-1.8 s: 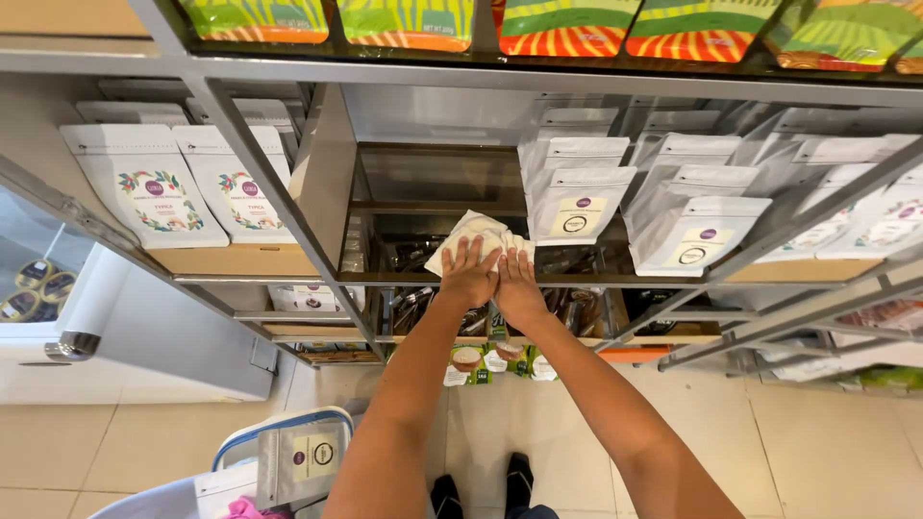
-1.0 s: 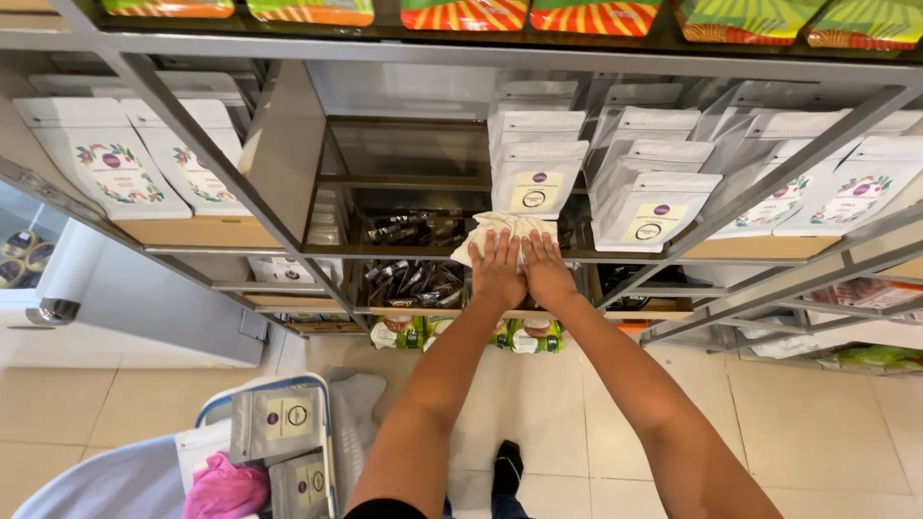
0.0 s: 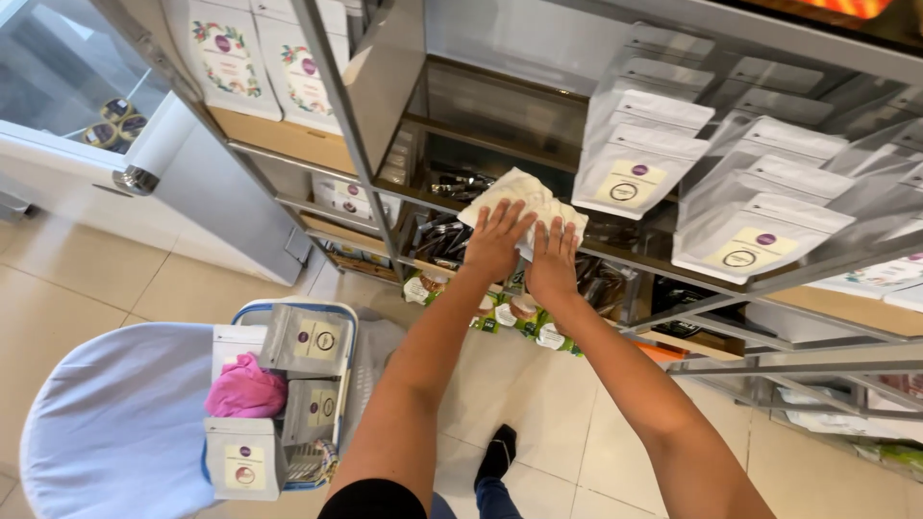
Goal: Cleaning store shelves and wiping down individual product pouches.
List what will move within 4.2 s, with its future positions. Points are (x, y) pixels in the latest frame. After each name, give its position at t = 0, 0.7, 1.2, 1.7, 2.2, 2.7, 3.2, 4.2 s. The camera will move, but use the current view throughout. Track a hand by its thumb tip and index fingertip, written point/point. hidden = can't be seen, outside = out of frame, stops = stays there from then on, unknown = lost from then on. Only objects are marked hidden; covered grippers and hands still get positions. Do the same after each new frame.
white wiping cloth: (522, 206) (439, 173) (428, 302) (378, 412) (325, 444) (322, 441) (310, 448) (310, 448)
pink cloth: (247, 389) (247, 389) (247, 389) (247, 389) (247, 389) (247, 389) (248, 367) (172, 420)
left hand: (516, 252)/(532, 214) (422, 199)/(435, 183) (415, 302)/(420, 307) (374, 422)/(380, 417) (299, 464)/(304, 447) (293, 463)/(304, 436) (221, 466)/(238, 449) (193, 419)/(187, 409)
right hand: (528, 263)/(542, 223) (456, 205)/(448, 192) (426, 309)/(421, 298) (356, 469)/(355, 433) (319, 472)/(315, 460) (293, 402)/(303, 391) (277, 369)/(288, 360) (197, 413)/(224, 396)

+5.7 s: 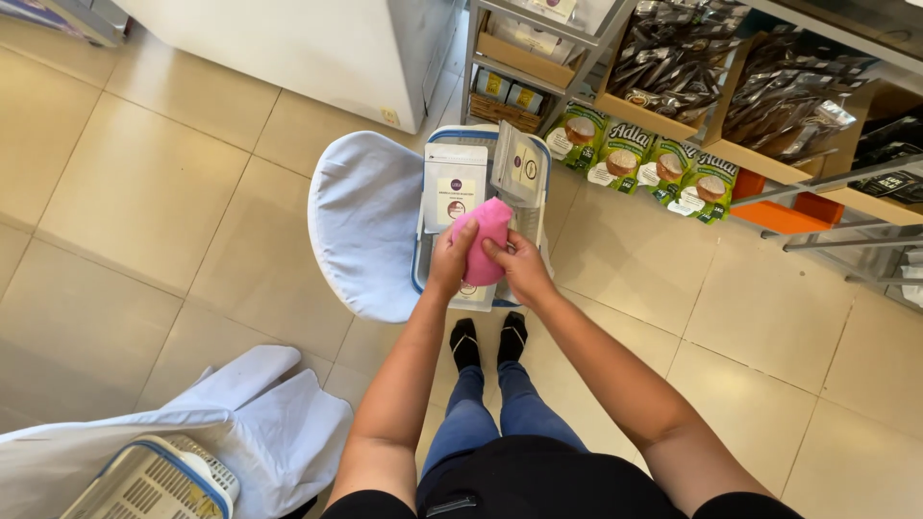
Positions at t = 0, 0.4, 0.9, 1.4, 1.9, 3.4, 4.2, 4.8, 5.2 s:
pink cloth: (485, 239) (465, 246) (471, 214) (442, 221) (403, 234) (713, 261) outside outside outside
white coffee pouch with cream label: (472, 291) (472, 291) (472, 291) (469, 282) (459, 277) (883, 280) outside outside outside
left hand: (474, 222)/(483, 229) (473, 226)/(466, 237) (461, 198)/(471, 197) (435, 209)/(433, 204) (398, 222)/(391, 219) (713, 231)/(720, 241) (871, 347)/(918, 302) outside outside
right hand: (483, 240)/(489, 231) (474, 249)/(481, 226) (476, 215)/(476, 208) (492, 269)/(506, 260) (476, 273)/(481, 273) (829, 319)/(873, 274) (860, 321)/(900, 289) (853, 331)/(894, 296) (838, 310)/(882, 273)

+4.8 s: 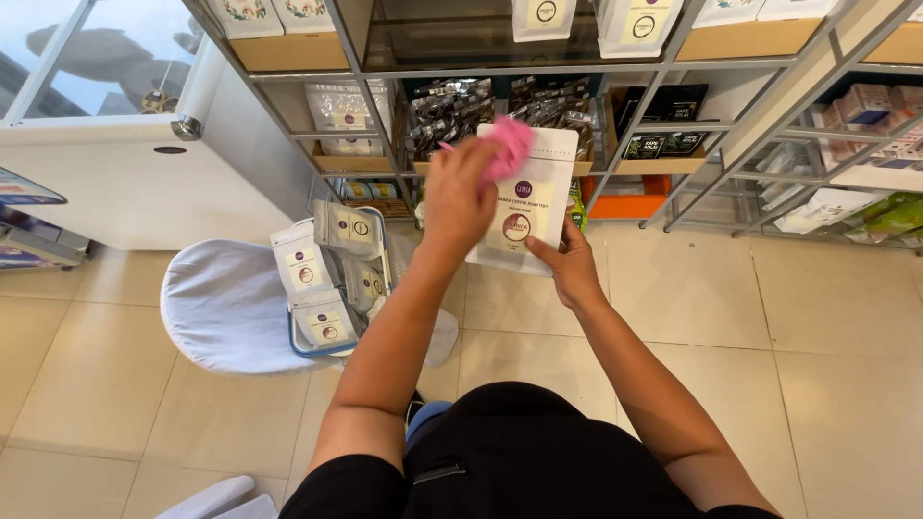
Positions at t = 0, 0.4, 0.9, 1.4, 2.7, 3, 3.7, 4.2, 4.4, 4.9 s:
pink cloth: (503, 147) (523, 131) (486, 199) (393, 142) (444, 210) (445, 211) (451, 242) (415, 207) (414, 171) (430, 194)
white coffee pouch with cream label: (522, 200) (514, 190) (515, 155) (501, 166) (491, 123) (465, 128) (482, 173) (516, 182) (522, 182) (530, 162)
left hand: (483, 181)/(499, 156) (504, 164)/(524, 130) (463, 221)/(485, 205) (380, 175)/(390, 132) (418, 190)/(427, 181) (436, 180)/(442, 167) (458, 202)/(481, 214) (414, 198)/(408, 185) (414, 205)/(420, 173) (423, 227)/(439, 199)
right hand: (524, 243)/(545, 209) (502, 231)/(526, 197) (516, 195)/(539, 174) (525, 210)/(526, 190) (467, 183)/(516, 155) (460, 205)/(483, 173) (509, 157)/(498, 121) (540, 172)/(553, 176) (548, 178)/(561, 185) (551, 177)/(563, 187)

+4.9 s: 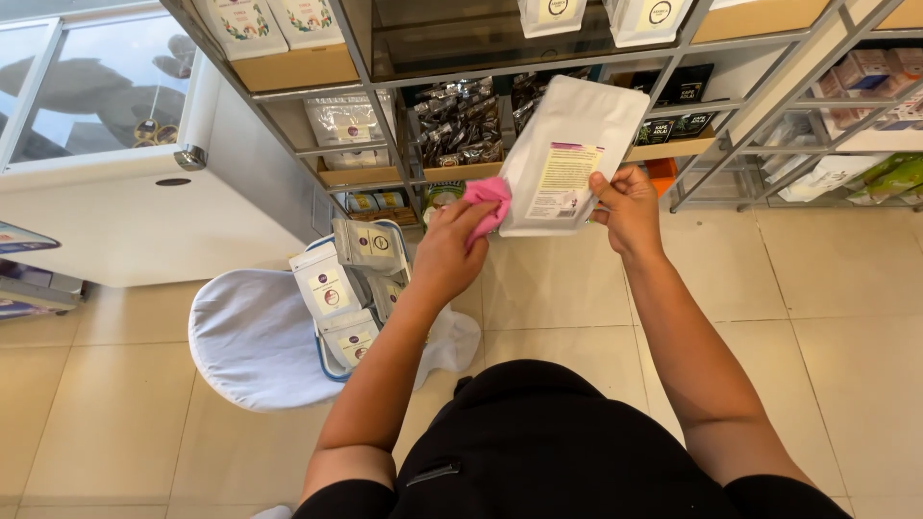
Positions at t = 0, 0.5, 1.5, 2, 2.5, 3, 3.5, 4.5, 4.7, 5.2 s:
pink cloth: (486, 205) (528, 204) (548, 188) (540, 209) (498, 154) (457, 100) (436, 73) (390, 10) stops
white coffee pouch with cream label: (574, 159) (537, 149) (649, 125) (596, 86) (476, 52) outside outside outside outside outside
left hand: (481, 239)/(496, 208) (508, 230)/(526, 217) (542, 219)/(547, 197) (529, 207)/(523, 186) (476, 123)/(499, 128) (462, 79)/(449, 79) (439, 56)/(419, 54) (403, 19)/(407, 12) (401, 13)/(405, 9) (402, 25)/(408, 13)
right hand: (597, 172)/(609, 181) (560, 178)/(572, 189) (648, 158)/(652, 172) (615, 123)/(622, 133) (514, 67)/(521, 61) (472, 85)/(500, 51) (482, 51)/(500, 26) outside outside outside

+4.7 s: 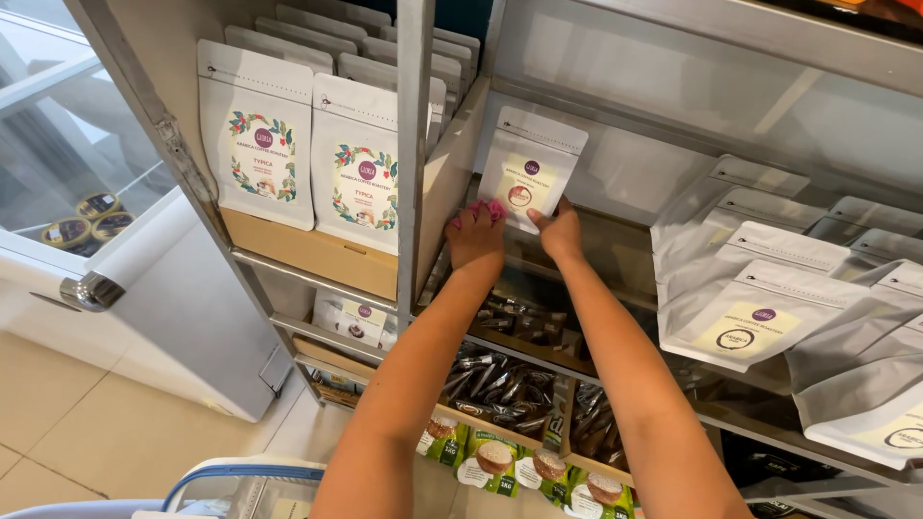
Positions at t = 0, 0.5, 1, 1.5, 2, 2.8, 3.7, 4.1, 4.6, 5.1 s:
pink cloth: (480, 215) (482, 220) (492, 347) (435, 454) outside outside outside outside outside outside
left hand: (495, 228)/(501, 222) (490, 242)/(504, 229) (479, 390)/(489, 343) (447, 467)/(428, 441) outside outside outside outside outside outside
right hand: (525, 209)/(553, 197) (519, 202)/(540, 192) (525, 226)/(542, 215) (456, 471)/(459, 436) outside outside outside outside outside outside

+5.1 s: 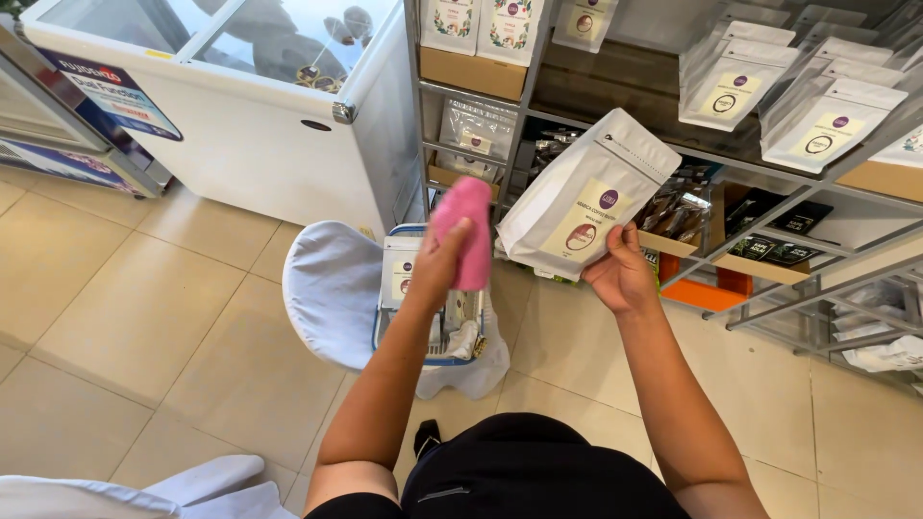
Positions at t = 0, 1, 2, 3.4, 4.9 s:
pink cloth: (464, 234) (518, 179) (587, 210) (510, 228) (709, 147)
white coffee pouch with cream label: (588, 199) (574, 192) (552, 187) (574, 186) (664, 231)
left hand: (467, 213)/(468, 220) (509, 206)/(510, 162) (557, 236)/(580, 202) (520, 226)/(514, 207) (680, 174)/(708, 148)
right hand: (618, 226)/(616, 226) (598, 219)/(601, 227) (568, 234)/(582, 225) (587, 213)/(622, 169) (692, 263)/(659, 248)

